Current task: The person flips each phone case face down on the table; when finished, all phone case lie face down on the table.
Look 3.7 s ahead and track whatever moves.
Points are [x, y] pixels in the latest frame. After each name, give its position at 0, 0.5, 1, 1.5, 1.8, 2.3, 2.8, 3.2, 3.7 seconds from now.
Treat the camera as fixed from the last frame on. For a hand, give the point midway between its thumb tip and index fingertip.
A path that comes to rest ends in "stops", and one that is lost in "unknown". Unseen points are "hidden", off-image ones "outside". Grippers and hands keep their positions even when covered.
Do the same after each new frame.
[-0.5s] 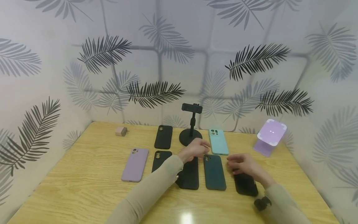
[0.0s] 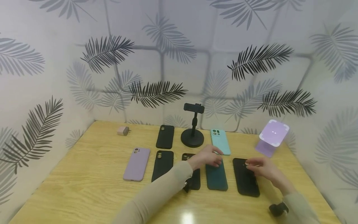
black phone case: [246, 177] [246, 177] [247, 177] [243, 174] [241, 173] [241, 173] [245, 173] [243, 172] [246, 174]
left hand: [220, 153] [230, 162] [233, 162] [232, 158] [232, 157] [234, 156] [239, 159] [240, 161] [237, 163]

